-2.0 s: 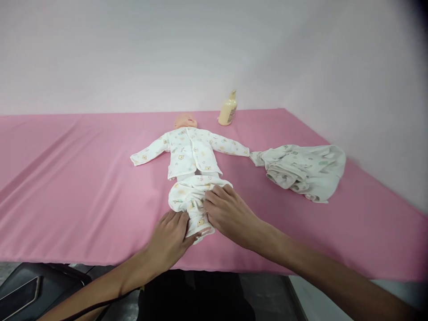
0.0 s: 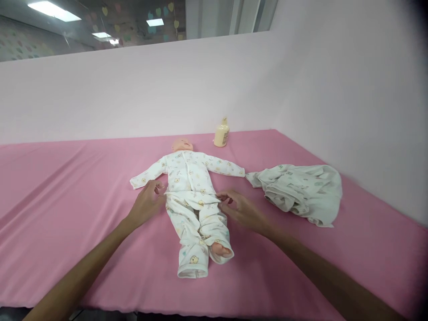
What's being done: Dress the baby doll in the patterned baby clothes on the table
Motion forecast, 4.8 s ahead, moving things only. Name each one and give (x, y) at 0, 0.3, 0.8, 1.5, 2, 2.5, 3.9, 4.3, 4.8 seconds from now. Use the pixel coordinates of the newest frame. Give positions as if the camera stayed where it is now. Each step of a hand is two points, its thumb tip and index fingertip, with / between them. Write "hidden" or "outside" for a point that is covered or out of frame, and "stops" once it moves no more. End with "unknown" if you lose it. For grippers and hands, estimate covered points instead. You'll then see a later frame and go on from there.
left hand: (163, 196)/(164, 191) (167, 197)/(168, 191) (163, 178)/(166, 180) (168, 187)/(163, 192) (168, 192)/(159, 197) (161, 182)/(164, 184) (169, 162)/(166, 167) (171, 173)/(165, 178) (166, 204)/(171, 204)
right hand: (219, 204)/(216, 200) (219, 201)/(214, 195) (217, 184)/(222, 191) (213, 191)/(211, 190) (212, 190)/(216, 195) (212, 185)/(216, 188) (204, 156)/(206, 160) (196, 178)/(198, 182) (205, 197)/(197, 198)

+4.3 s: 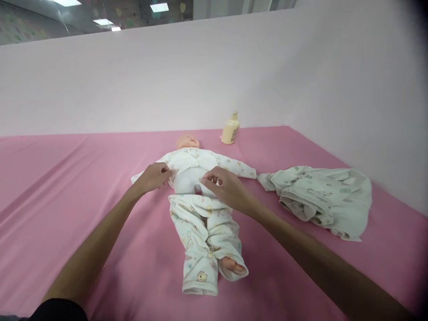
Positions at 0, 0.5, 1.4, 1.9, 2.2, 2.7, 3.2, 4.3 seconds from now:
left hand: (175, 173)/(169, 178) (170, 210)/(176, 210) (176, 220)/(177, 216) (178, 216)/(171, 217) (176, 190)/(174, 194) (178, 207)/(174, 199) (180, 201)/(174, 194) (179, 165)/(176, 175)
right hand: (204, 180)/(206, 185) (215, 203)/(206, 204) (210, 192)/(211, 194) (220, 204)/(213, 197) (226, 211)/(222, 201) (233, 214)/(225, 205) (226, 207)/(226, 205) (229, 206)/(227, 204)

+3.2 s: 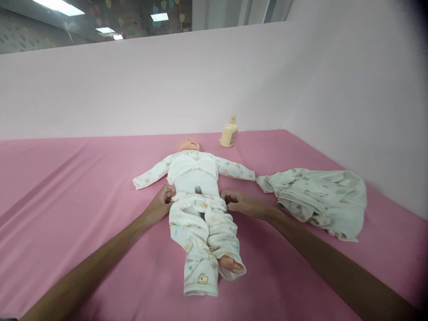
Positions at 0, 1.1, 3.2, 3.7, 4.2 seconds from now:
left hand: (181, 202)/(175, 195) (180, 168)/(177, 177) unknown
right hand: (226, 209)/(226, 206) (228, 207)/(227, 205) (226, 197)/(229, 199) (222, 171)/(222, 173) (223, 171)/(220, 173)

